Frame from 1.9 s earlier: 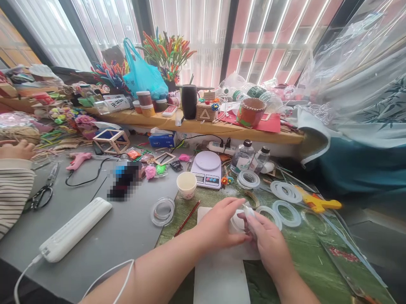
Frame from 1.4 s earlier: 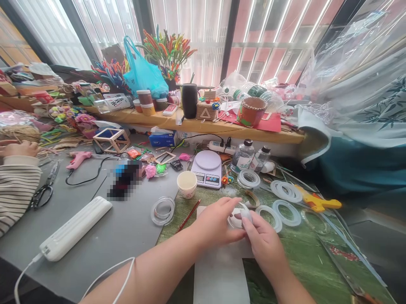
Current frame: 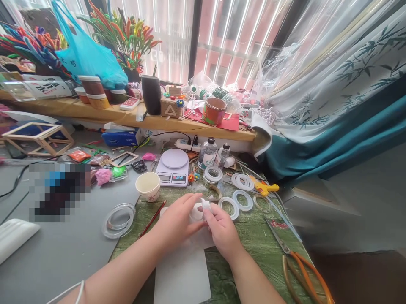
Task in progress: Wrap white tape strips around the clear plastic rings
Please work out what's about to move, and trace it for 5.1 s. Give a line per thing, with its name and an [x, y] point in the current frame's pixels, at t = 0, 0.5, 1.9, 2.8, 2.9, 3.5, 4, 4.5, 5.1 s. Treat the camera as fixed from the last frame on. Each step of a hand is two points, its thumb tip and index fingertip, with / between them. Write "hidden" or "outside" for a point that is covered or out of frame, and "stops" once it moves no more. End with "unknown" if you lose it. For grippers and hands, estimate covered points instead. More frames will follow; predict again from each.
clear plastic ring: [198, 212] [202, 215] [200, 210] [203, 217] [199, 206] [199, 204] [199, 200] [199, 214] [197, 218]
white tape strip: [206, 207] [211, 210] [207, 205] [208, 207] [205, 206] [212, 205] [212, 201] [202, 212] [201, 216]
left hand: [203, 222]/[205, 197] [207, 225]/[208, 196] [201, 216]/[203, 192] [200, 228]/[209, 200] [199, 221]/[205, 195] [199, 212]/[199, 191] [196, 195]/[195, 195] [200, 203]/[201, 207] [205, 203]/[203, 211]
right hand: [206, 207]/[197, 210] [210, 206]/[199, 211] [209, 205]/[196, 209] [206, 207]/[198, 210] [204, 208]/[197, 209] [215, 205]/[200, 203] [215, 203]/[211, 200] [199, 215]/[200, 213] [196, 217]/[202, 218]

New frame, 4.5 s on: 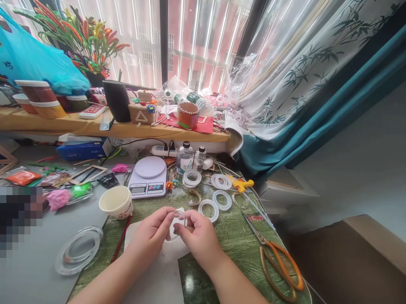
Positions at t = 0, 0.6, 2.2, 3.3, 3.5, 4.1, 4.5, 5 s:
clear plastic ring: [176, 226] [173, 231] [176, 205] [172, 209] [174, 207] [179, 209] [169, 216] [176, 219]
white tape strip: [180, 223] [177, 227] [188, 204] [177, 227] [178, 226] [184, 214] [184, 216] [183, 218]
left hand: [175, 214]/[177, 218] [179, 214]/[179, 222] [179, 214]/[177, 206] [177, 215]/[174, 197] [177, 216]/[175, 197] [177, 216]/[176, 195] [171, 211]/[178, 202] [179, 223]/[184, 203]
right hand: [175, 227]/[178, 224] [172, 230]/[180, 229] [189, 212]/[183, 201] [173, 233]/[168, 241] [175, 230]/[173, 244] [180, 220]/[173, 223] [170, 236]/[166, 249] [183, 217]/[177, 233]

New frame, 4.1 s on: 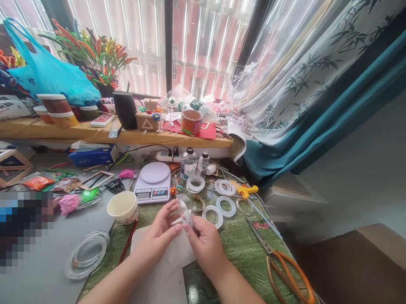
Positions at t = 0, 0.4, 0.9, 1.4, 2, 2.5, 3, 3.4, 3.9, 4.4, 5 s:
clear plastic ring: [183, 214] [174, 221] [181, 224] [175, 224] [159, 217] [161, 218] [175, 236] [178, 238] [167, 222] [170, 230] [168, 228]
white tape strip: [189, 220] [189, 221] [188, 223] [191, 223] [195, 223] [199, 220] hidden hidden hidden hidden hidden
left hand: [181, 221]/[180, 200] [176, 216]/[182, 207] [184, 228]/[188, 208] [178, 218]/[183, 206] [155, 202]/[168, 198] [155, 202]/[169, 201] [177, 214]/[188, 220] [182, 223]/[190, 226] [161, 205]/[173, 202] [170, 210]/[180, 211] [164, 208]/[176, 208]
right hand: [185, 225]/[178, 228] [176, 241]/[171, 254] [188, 222]/[182, 239] [177, 237]/[180, 253] [197, 212]/[190, 205] [207, 209]/[193, 206] [183, 233]/[184, 233] [184, 230]/[190, 238] [197, 219]/[197, 220] [183, 232]/[172, 222] [183, 233]/[172, 222]

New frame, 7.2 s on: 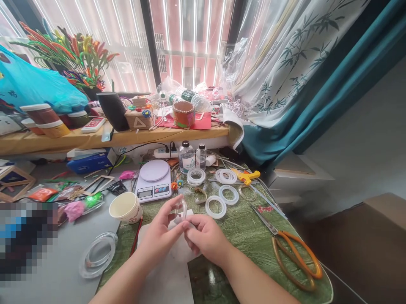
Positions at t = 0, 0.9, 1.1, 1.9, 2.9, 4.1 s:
clear plastic ring: [183, 212] [180, 213] [181, 214] [177, 211] [178, 221] [178, 214]
white tape strip: [190, 225] [188, 229] [190, 227] [187, 226] hidden [194, 213]
left hand: [186, 220]/[182, 196] [182, 218]/[179, 195] [183, 222]/[183, 197] [182, 213]/[177, 194] [169, 206]/[184, 207] [181, 218]/[179, 199]
right hand: [183, 228]/[181, 237] [176, 231]/[177, 239] [189, 222]/[180, 228] [182, 220]/[177, 228] [182, 233]/[169, 223] [193, 209]/[185, 206]

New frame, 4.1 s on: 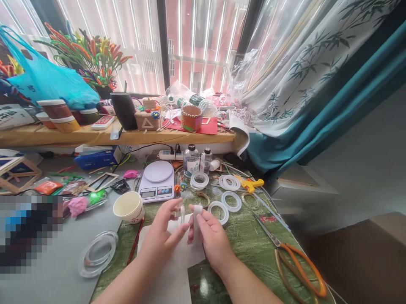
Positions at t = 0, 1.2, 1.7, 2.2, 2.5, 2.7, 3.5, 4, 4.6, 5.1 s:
clear plastic ring: [181, 216] [190, 224] [188, 227] [186, 224] [187, 220] [169, 208] [177, 224] [182, 231] [183, 229] [181, 227]
left hand: [185, 220]/[183, 201] [194, 233]/[195, 207] [192, 235]/[191, 210] [192, 231]/[189, 207] [192, 226]/[191, 203] [166, 197]/[178, 196] [175, 202]/[190, 213] [184, 211]/[197, 220] [181, 216]/[192, 215] [173, 217]/[188, 211]
right hand: [197, 212]/[189, 209] [195, 216]/[189, 223] [192, 219]/[184, 222] [195, 217]/[185, 228] [197, 216]/[187, 231] unknown

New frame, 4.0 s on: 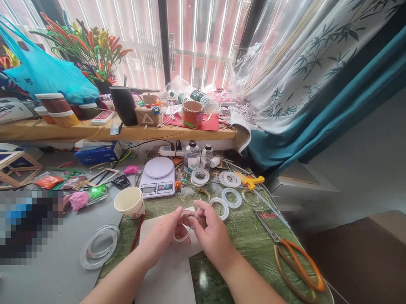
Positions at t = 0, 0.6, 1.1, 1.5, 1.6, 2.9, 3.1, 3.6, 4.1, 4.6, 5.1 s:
left hand: [185, 207]/[197, 217] [181, 213]/[192, 212] [174, 213]/[188, 208] [172, 222]/[184, 210] [174, 222]/[186, 213] [179, 209]/[193, 211] [176, 210]/[192, 209] [168, 213]/[186, 202] [170, 220]/[181, 201] [174, 206]/[190, 207] [188, 210]/[195, 212]
right hand: [193, 220]/[194, 206] [187, 222]/[195, 237] [184, 223]/[198, 241] [184, 222]/[186, 242] [186, 220]/[188, 237] [187, 223]/[200, 240] [188, 221]/[199, 239] [184, 219]/[193, 247] [187, 218]/[195, 246] [187, 218]/[190, 225] [189, 221]/[192, 226]

